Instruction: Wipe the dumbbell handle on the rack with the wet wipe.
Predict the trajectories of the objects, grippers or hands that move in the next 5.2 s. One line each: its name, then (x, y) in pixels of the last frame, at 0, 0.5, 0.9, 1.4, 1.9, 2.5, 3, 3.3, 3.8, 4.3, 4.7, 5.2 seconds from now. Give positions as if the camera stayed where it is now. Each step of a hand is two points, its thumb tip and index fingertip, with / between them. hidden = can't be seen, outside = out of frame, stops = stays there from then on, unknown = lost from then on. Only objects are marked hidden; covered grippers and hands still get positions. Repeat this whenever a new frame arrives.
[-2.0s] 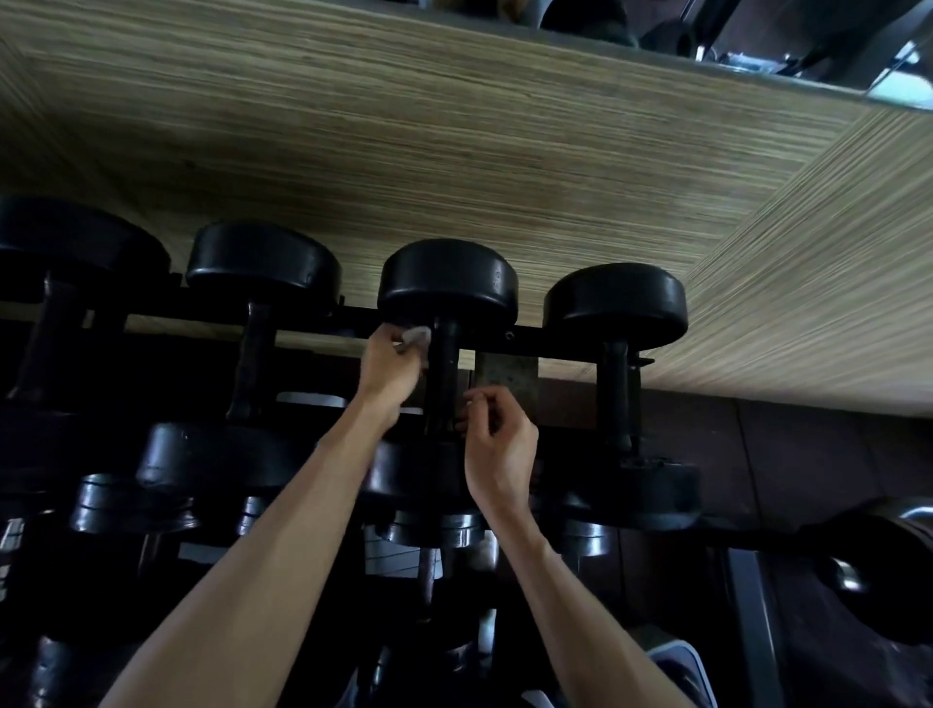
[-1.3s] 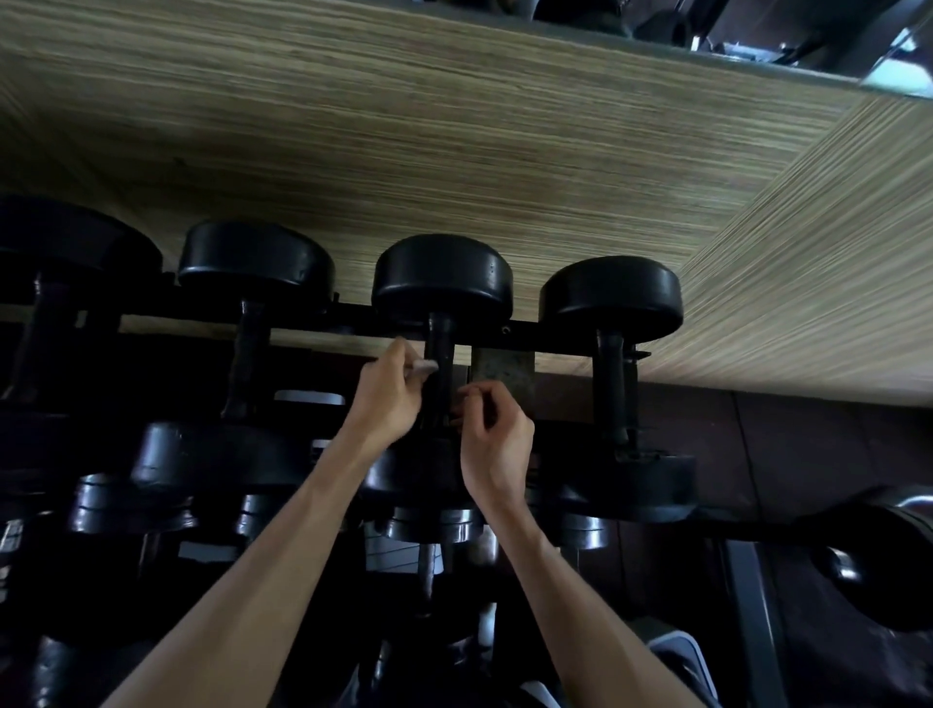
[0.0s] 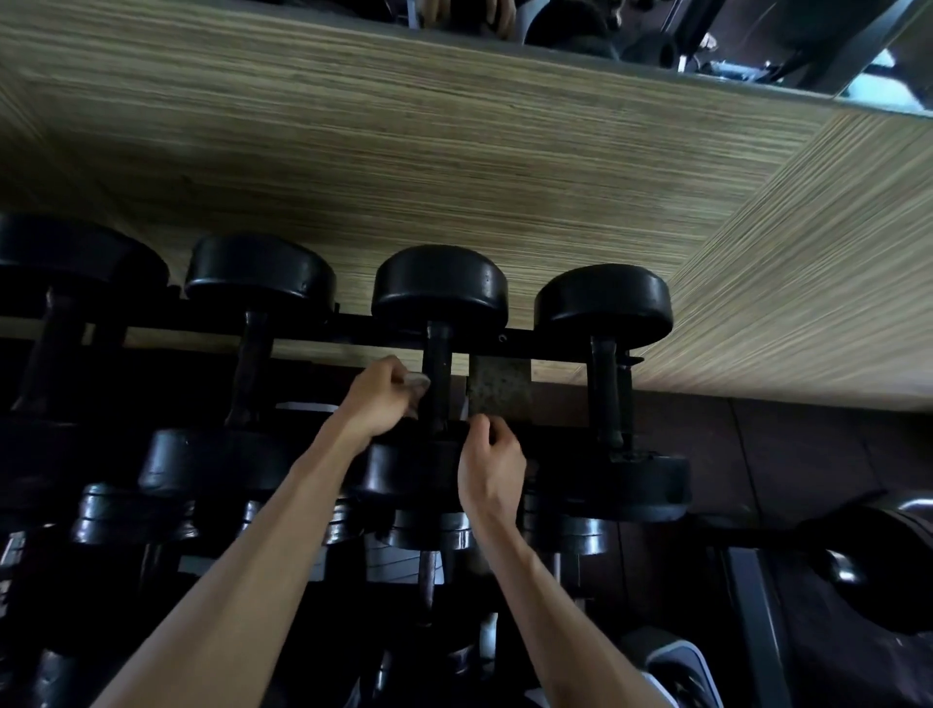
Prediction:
white wet wipe: (417, 384) (420, 375) (426, 383) (422, 393) (431, 403) (419, 388) (412, 395) (411, 395) (411, 402) (419, 421) (395, 460) (273, 453)
left hand: (420, 386)/(412, 389) (427, 370)/(416, 373) (429, 385)/(420, 383) (426, 398)/(414, 396) (428, 407)/(423, 406) (426, 387)/(413, 394) (419, 392)/(408, 404) (416, 393)/(407, 405) (422, 408)/(415, 403) (411, 425)/(408, 412) (307, 485)/(310, 461) (202, 471)/(200, 439)
right hand: (476, 416)/(453, 432) (476, 423)/(456, 445) (474, 420)/(456, 443) (476, 422)/(454, 439) (475, 424)/(452, 443) (462, 413)/(454, 413) (445, 361)/(446, 368) (468, 369)/(465, 380) (459, 414)/(467, 379) (434, 430)/(438, 418) (389, 448)/(401, 476) (274, 442)/(275, 473)

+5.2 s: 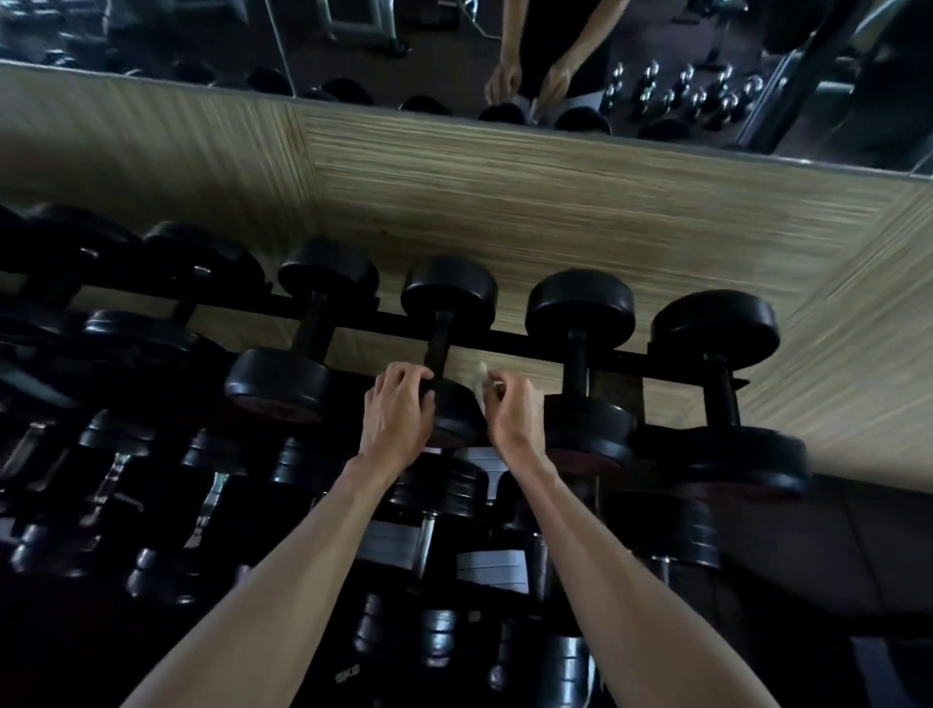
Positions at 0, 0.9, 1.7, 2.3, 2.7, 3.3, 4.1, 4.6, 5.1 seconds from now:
white wet wipe: (483, 384) (445, 354) (452, 362) (448, 359) (452, 335) (458, 331) (447, 310) (446, 311) (435, 330)
left hand: (429, 395)/(427, 375) (407, 352)/(415, 355) stops
right hand: (484, 376)/(482, 399) (447, 357)/(438, 369) (455, 360)/(446, 370) (454, 355)/(445, 364) (456, 321)/(452, 344) (458, 323)/(450, 332) (449, 314)/(438, 322) (446, 322)/(443, 321) (440, 342)/(431, 343)

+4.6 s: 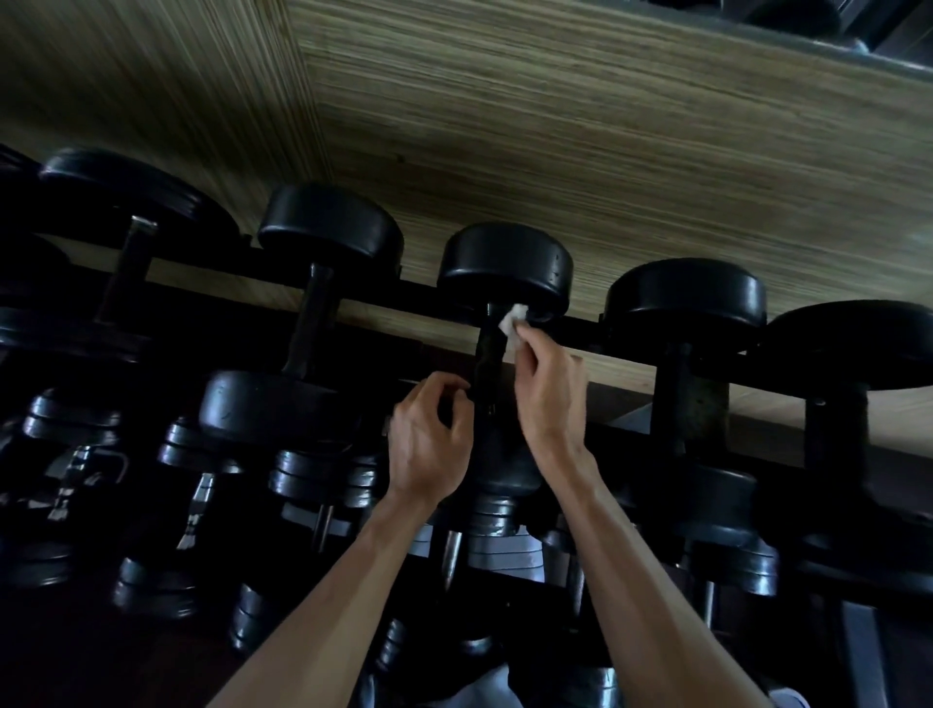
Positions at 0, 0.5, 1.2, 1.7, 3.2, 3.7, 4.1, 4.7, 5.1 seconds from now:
white wet wipe: (513, 321) (493, 344) (476, 385) (497, 385) (476, 306) (478, 308) (485, 309) (471, 332) (467, 343)
left hand: (459, 389)/(468, 387) (458, 390)/(468, 388) (447, 395)/(459, 400) (449, 393)/(462, 399) (476, 303)/(482, 331) (479, 306)/(479, 340) (489, 316)/(489, 315) (471, 331)/(487, 352) (465, 332)/(475, 354)
right hand: (515, 339)/(507, 334) (502, 362)/(487, 359) (493, 398)/(478, 388) (522, 386)/(509, 387) (523, 405)/(503, 404) stops

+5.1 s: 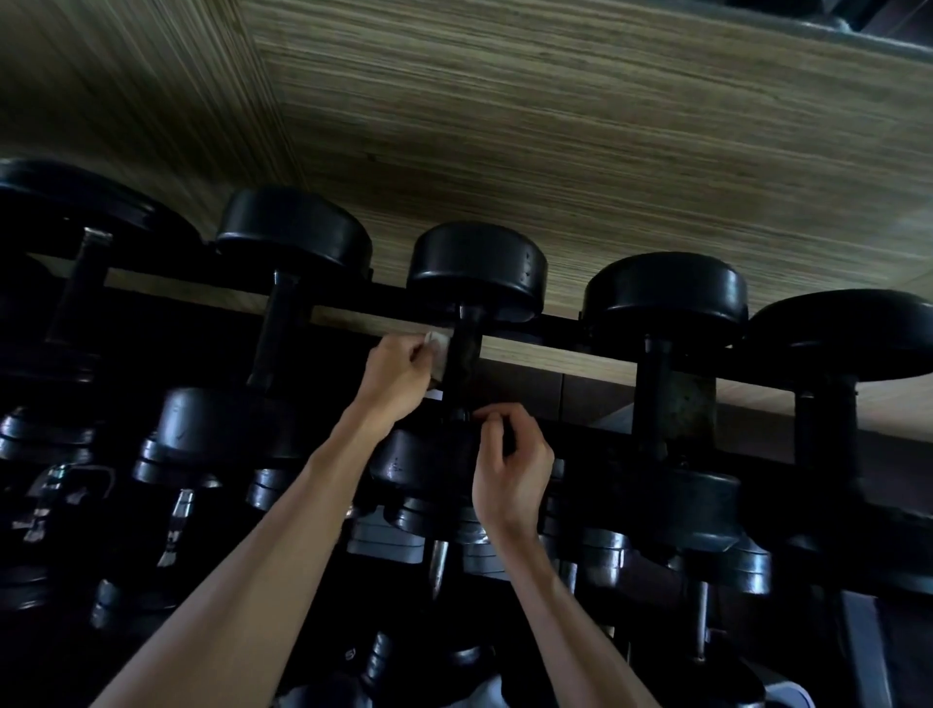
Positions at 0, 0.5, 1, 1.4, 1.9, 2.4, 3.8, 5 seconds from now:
white wet wipe: (437, 349) (438, 358) (432, 379) (433, 387) (440, 400) (452, 397) (427, 382) (283, 354)
left hand: (435, 338)/(447, 361) (438, 346)/(445, 378) (436, 370)/(445, 398) (435, 376)/(437, 413) (454, 386)/(443, 420) (455, 400)/(452, 400) (337, 395)/(349, 382) (193, 367)/(217, 356)
right hand: (494, 418)/(474, 417) (494, 420)/(473, 421) (496, 420)/(474, 420) (494, 420)/(473, 421) (493, 420)/(474, 420) (462, 405)/(464, 403) (432, 374)/(425, 370) (283, 353)/(291, 386)

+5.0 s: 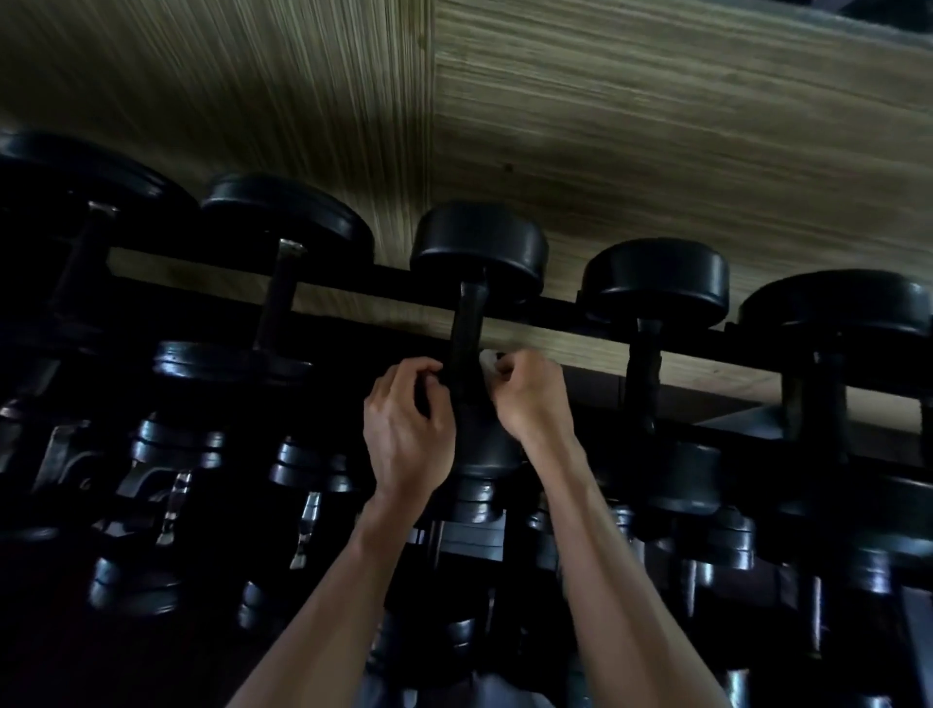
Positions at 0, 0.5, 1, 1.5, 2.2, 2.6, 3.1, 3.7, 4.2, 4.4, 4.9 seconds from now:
white wet wipe: (490, 365) (475, 370) (473, 363) (478, 350) (478, 334) (481, 335) (486, 337) (481, 316) (482, 307) (482, 298) (485, 296)
right hand: (490, 364)/(498, 397) (480, 365)/(471, 384) (482, 359)/(468, 383) (486, 344)/(470, 364) (489, 339)/(470, 356) (481, 345)/(467, 355) (490, 354)/(474, 364) (488, 312)/(472, 332) (487, 305)/(470, 325) (487, 295)/(469, 311) (489, 291)/(473, 314)

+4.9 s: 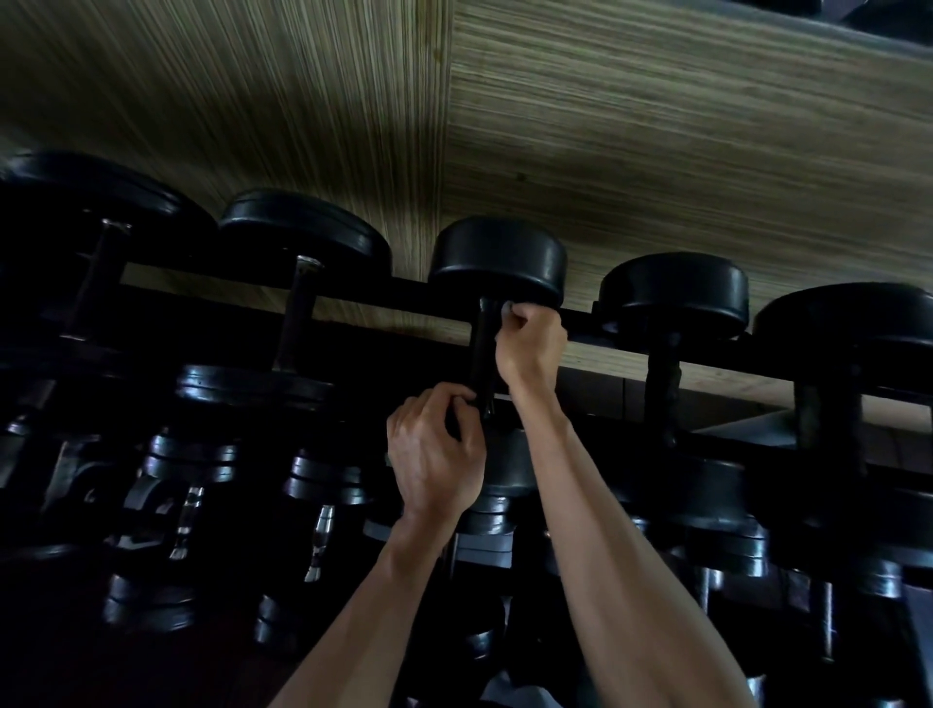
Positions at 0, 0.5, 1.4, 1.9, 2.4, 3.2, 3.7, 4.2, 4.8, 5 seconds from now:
white wet wipe: (507, 312) (510, 329) (507, 352) (508, 377) (499, 390) (456, 315) (465, 307) stops
left hand: (456, 400)/(474, 400) (456, 400)/(473, 400) (455, 401)/(475, 402) (457, 402)/(477, 402) (468, 394)/(465, 370) (453, 310)/(463, 319) (469, 300)/(480, 312) (463, 305)/(469, 315) stops
right hand: (511, 307)/(496, 331) (507, 319)/(496, 326) (508, 338)/(494, 342) (503, 366)/(498, 385) (491, 374)/(488, 385) (521, 387)/(504, 389) (520, 389)/(502, 393) stops

